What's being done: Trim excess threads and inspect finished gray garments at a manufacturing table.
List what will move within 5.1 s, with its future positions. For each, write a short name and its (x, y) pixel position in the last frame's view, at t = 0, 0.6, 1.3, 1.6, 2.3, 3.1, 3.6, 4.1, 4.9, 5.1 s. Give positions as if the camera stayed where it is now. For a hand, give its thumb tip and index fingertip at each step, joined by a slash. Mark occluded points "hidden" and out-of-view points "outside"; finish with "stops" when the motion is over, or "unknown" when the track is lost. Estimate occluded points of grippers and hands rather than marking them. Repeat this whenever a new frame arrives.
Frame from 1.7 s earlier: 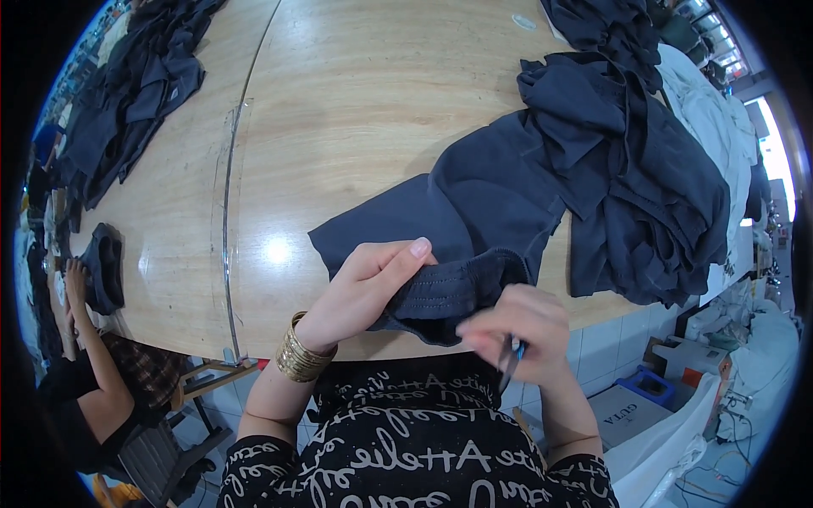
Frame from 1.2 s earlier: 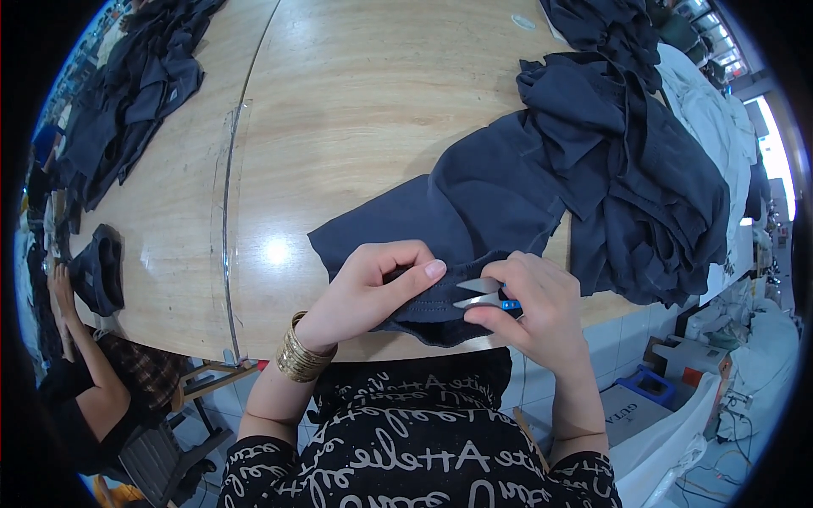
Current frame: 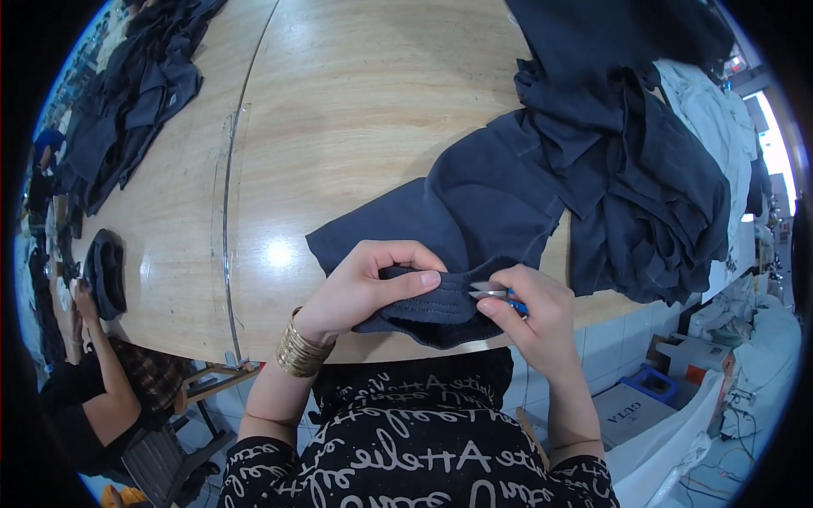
blue-handled thread snips: (503, 298) (492, 298) (494, 297) (494, 309) (490, 325) (529, 310) (492, 307) (485, 303) (528, 309) (519, 300)
left hand: (437, 281)/(445, 280) (439, 284)/(447, 286) (439, 273)/(433, 286) (440, 289)/(434, 277) (447, 300)/(439, 278) (443, 294)/(434, 276) (444, 294)/(437, 274) (440, 291)/(435, 274) (432, 283)/(445, 274) (437, 280)/(449, 278)
right hand: (475, 305)/(497, 289) (463, 301)/(491, 292) (467, 301)/(495, 293) (466, 314)/(494, 300) (465, 313)/(471, 301) (486, 305)/(499, 282) (471, 316)/(492, 296) (466, 315)/(489, 295) (474, 299)/(489, 274) (467, 289)/(473, 268)

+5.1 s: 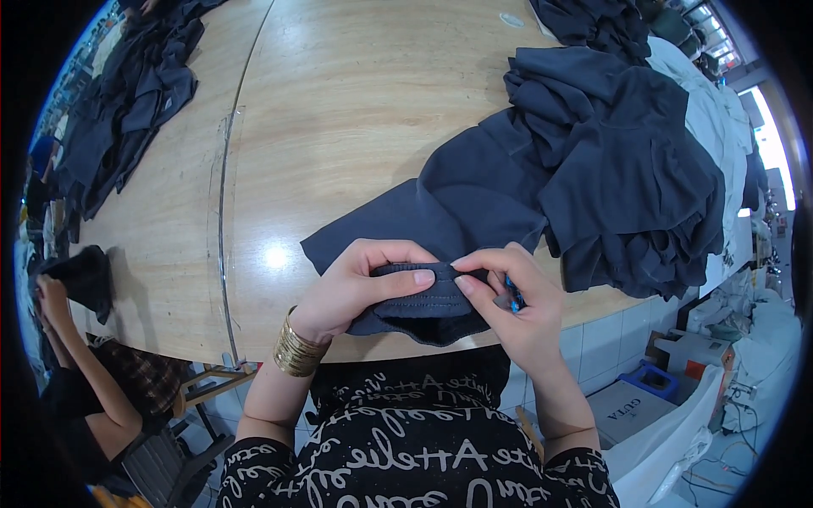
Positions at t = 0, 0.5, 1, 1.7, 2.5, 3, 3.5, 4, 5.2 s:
blue-handled thread snips: (512, 295) (499, 294) (491, 291) (491, 294) (474, 295) (507, 296) (475, 335) (540, 302) (489, 288)
left hand: (430, 276)/(442, 274) (434, 285)/(444, 283) (436, 289)/(445, 285) (435, 288)/(440, 286) (440, 293)/(442, 295) (427, 288)/(428, 286) (395, 249)/(439, 240) (382, 249)/(424, 229) (439, 282)/(437, 251)
right hand: (460, 285)/(465, 263) (469, 286)/(476, 264) (463, 296)/(472, 272) (470, 305)/(488, 278) (469, 317)/(488, 284) (460, 311)/(470, 287) (459, 298)/(458, 288) (502, 285)/(510, 267) (470, 289)/(496, 268)

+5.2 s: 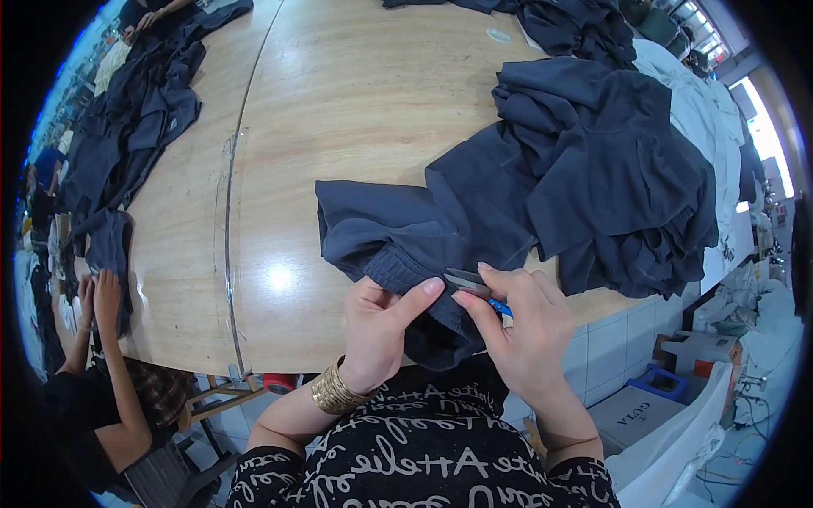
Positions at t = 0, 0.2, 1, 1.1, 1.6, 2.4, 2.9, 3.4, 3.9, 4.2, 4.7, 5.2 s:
dark gray elastic-waist shorts: (441, 231) (442, 232) (444, 229) (443, 230) (443, 229) (443, 227) (445, 230) (423, 236) (416, 241) (415, 239) (423, 229) (446, 246)
blue-handled thread snips: (481, 291) (482, 291) (481, 285) (481, 285) (486, 283) (492, 278) (496, 275) (562, 273) (522, 288) (456, 317) (440, 298) (546, 257)

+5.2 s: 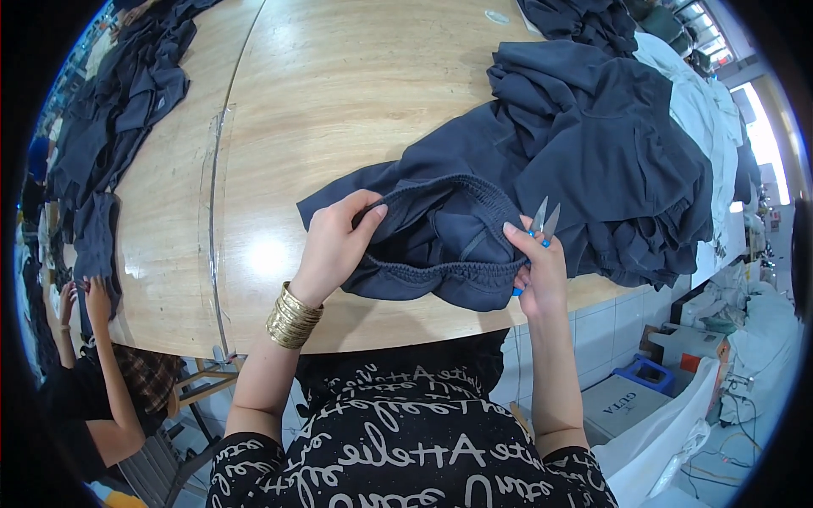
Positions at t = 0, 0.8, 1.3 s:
dark gray elastic-waist shorts: (434, 222) (656, 119) (599, 148)
left hand: (381, 207)/(377, 202) (307, 229)/(302, 206) (345, 232)/(337, 202)

